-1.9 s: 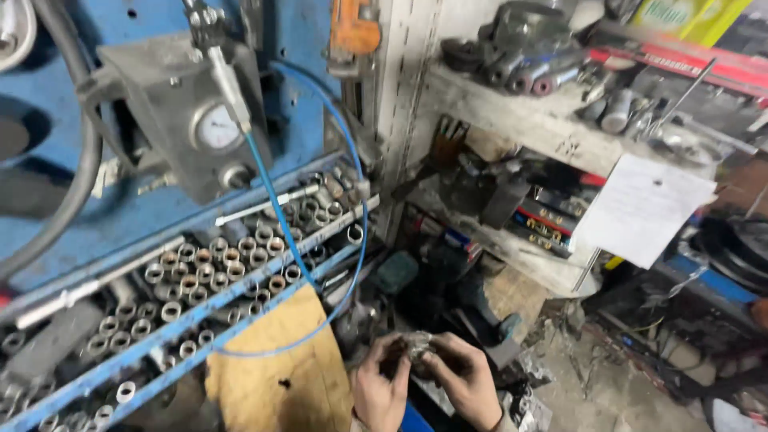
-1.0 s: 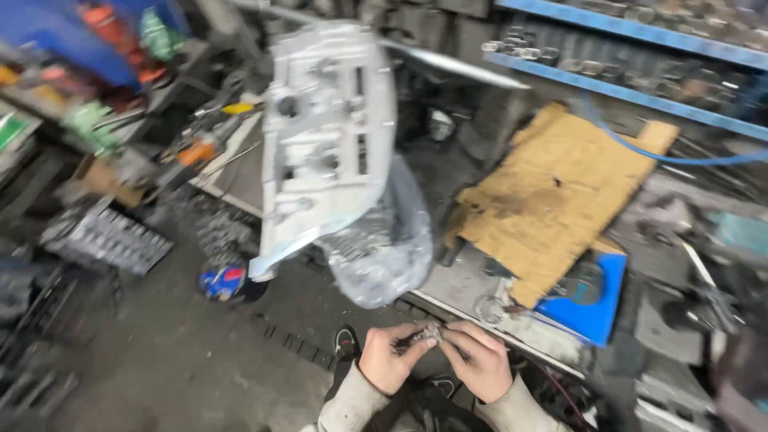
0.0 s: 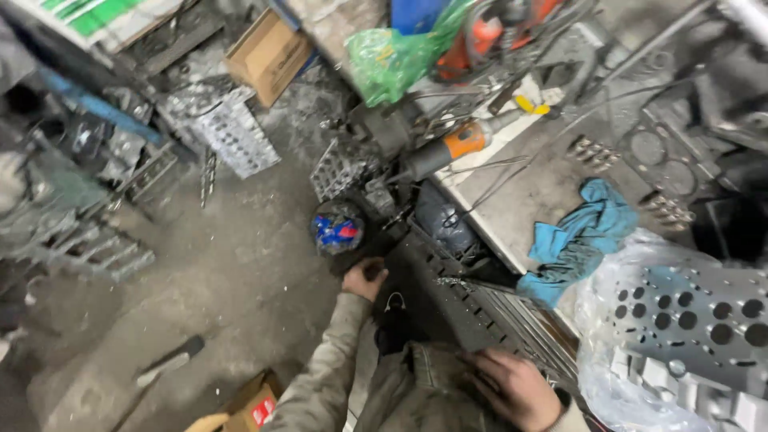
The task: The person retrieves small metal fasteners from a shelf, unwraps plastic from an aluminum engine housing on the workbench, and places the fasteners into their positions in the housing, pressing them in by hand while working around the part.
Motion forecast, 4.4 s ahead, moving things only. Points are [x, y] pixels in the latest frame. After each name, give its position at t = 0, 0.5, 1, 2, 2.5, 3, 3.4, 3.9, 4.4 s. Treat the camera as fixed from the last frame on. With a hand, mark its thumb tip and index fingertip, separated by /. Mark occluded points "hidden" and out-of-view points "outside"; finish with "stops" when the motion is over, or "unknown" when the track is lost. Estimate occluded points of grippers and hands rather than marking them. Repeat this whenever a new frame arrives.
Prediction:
aluminum cylinder head: [702, 342] outside outside outside outside [762, 355] [749, 298] [683, 322] [682, 334]
left hand: [386, 271]/[379, 260] [641, 407]/[650, 385] outside [580, 403]/[545, 333] [561, 402]/[536, 378] [585, 419]/[547, 388] outside/[590, 390] outside/[589, 427] outside
right hand: [478, 384]/[468, 358] outside outside outside outside outside outside outside outside

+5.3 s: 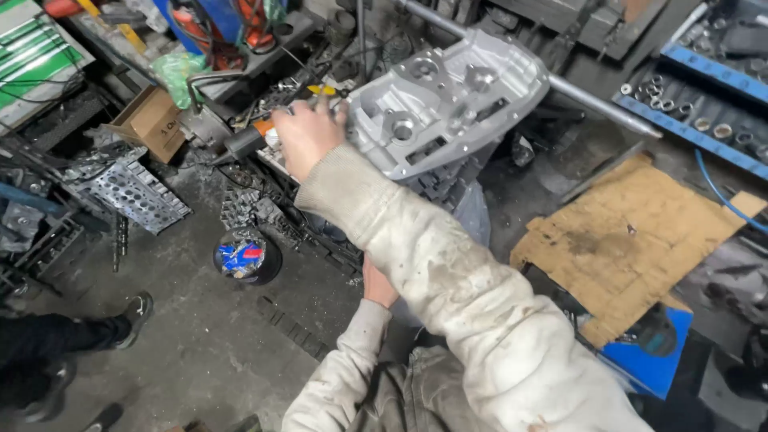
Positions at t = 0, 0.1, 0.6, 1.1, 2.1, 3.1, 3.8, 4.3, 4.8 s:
aluminum cylinder head: [438, 138] [415, 140] [424, 103] [462, 149] [398, 145] [409, 153] stops
blue rag: hidden hidden hidden [389, 142] [141, 121] [163, 148] [189, 1] stops
bunch of small cylindrical metal fasteners: [376, 106] [376, 106] [376, 106] [376, 106] [376, 106] [376, 106] [376, 106] [376, 106] [359, 112]
left hand: [413, 258]/[397, 237] [403, 256]/[390, 235] [354, 197]/[347, 193] [385, 187]/[380, 174] [147, 157]/[134, 157] [145, 155]/[134, 133] [246, 149]/[248, 140] [340, 173]/[345, 152] [349, 124]/[364, 100]
right hand: [288, 157]/[281, 120] [287, 170]/[280, 129] [333, 153]/[337, 123] [402, 230]/[394, 205] [396, 185]/[393, 164] [163, 165]/[165, 131] [331, 240]/[343, 232] [345, 175]/[365, 163] [366, 134]/[379, 112]

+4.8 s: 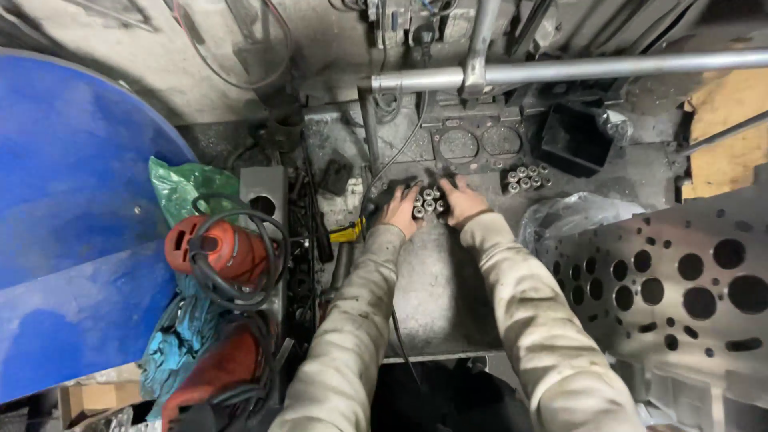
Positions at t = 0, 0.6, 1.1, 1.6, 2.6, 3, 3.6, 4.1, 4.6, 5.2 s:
bunch of small cylindrical metal fasteners: [427, 203] [429, 215] [427, 277] [401, 315] [437, 315] [424, 329] [415, 332] [347, 358] [244, 406] [35, 357]
left hand: [423, 224]/[418, 181] [432, 231]/[428, 203] [429, 285]/[422, 258] [411, 316]/[393, 294] [411, 306]/[421, 281] [412, 326]/[412, 298] [424, 324]/[421, 294] [379, 341]/[363, 310] [294, 376]/[264, 354] [106, 345]/[71, 326]
right hand: [446, 219]/[441, 180] [439, 231]/[441, 206] [436, 283]/[437, 258] [424, 307]/[403, 288] [432, 316]/[432, 291] [415, 329]/[421, 301] [431, 327]/[430, 297] [389, 335]/[376, 306] [299, 356]/[271, 348] [109, 326]/[72, 319]

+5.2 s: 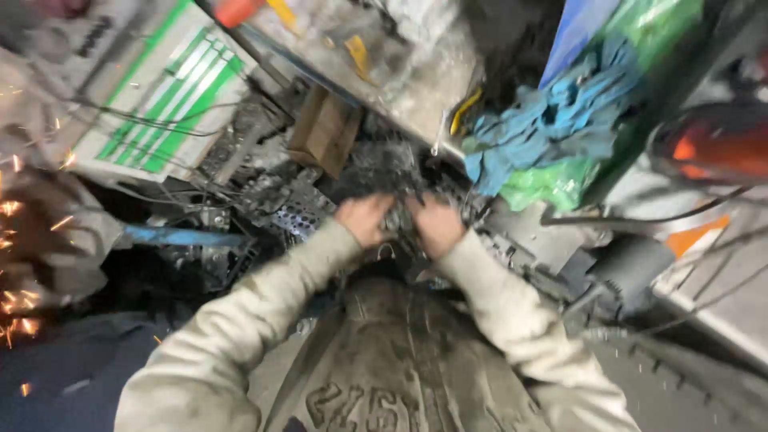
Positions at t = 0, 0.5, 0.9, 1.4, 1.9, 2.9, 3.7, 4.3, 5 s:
bunch of small cylindrical metal fasteners: [397, 220] [390, 128] [388, 127] [386, 121] hidden hidden hidden hidden [360, 106]
bunch of small cylindrical metal fasteners: outside outside outside outside outside outside outside outside [678, 328]
left hand: [394, 233]/[391, 196] [402, 157]/[394, 125] [400, 157]/[392, 126] [396, 166]/[388, 114] [459, 345]/[456, 317] [737, 339]/[767, 316] outside [701, 292]/[722, 282] [593, 319]/[602, 296]
right hand: [420, 229]/[410, 200] [414, 147]/[407, 118] [412, 148]/[401, 124] [408, 148]/[406, 119] [446, 346]/[463, 299] [741, 345]/outside outside [704, 301]/[714, 293] [613, 327]/[611, 299]

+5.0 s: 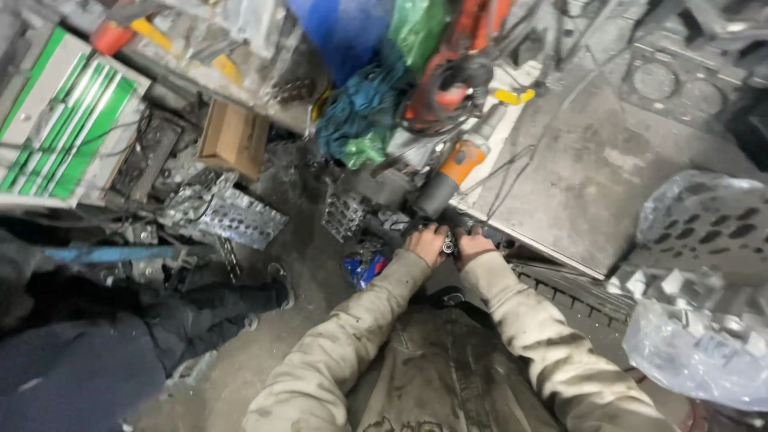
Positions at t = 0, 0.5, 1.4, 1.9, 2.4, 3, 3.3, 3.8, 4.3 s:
bunch of small cylindrical metal fasteners: [448, 244] [307, 198] [234, 88] [209, 160] [220, 154] [255, 147] [257, 151] [246, 148] [232, 142]
left hand: [442, 255]/[445, 230] [303, 219]/[298, 198] [217, 96]/[205, 70] [201, 168]/[189, 147] [210, 163]/[198, 144] [238, 156]/[228, 134] [240, 164]/[231, 136] [236, 162]/[225, 131] [221, 157]/[207, 126]
right hand: [462, 259]/[457, 231] [314, 206]/[300, 184] [245, 96]/[235, 72] [213, 161]/[205, 146] [222, 164]/[217, 139] [259, 158]/[252, 130] [259, 163]/[255, 134] [252, 158]/[245, 124] [242, 152]/[236, 111]

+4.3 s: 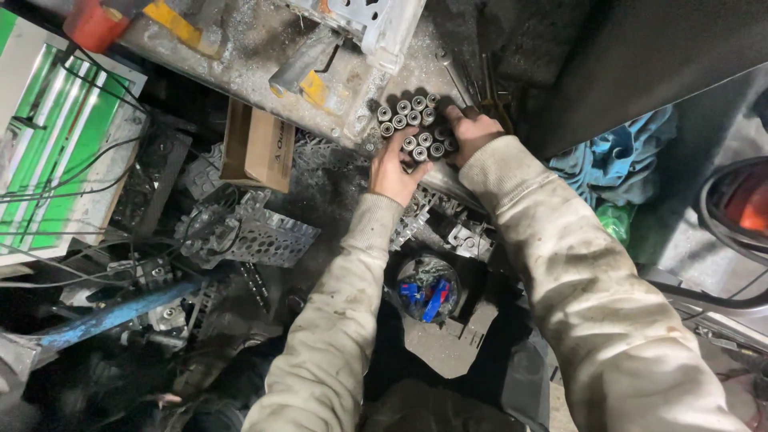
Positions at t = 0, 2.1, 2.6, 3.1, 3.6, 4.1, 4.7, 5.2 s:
left hand: [430, 167]/[414, 128] [736, 409]/outside outside outside outside outside outside outside
right hand: [452, 160]/[447, 108] outside outside outside outside outside outside outside

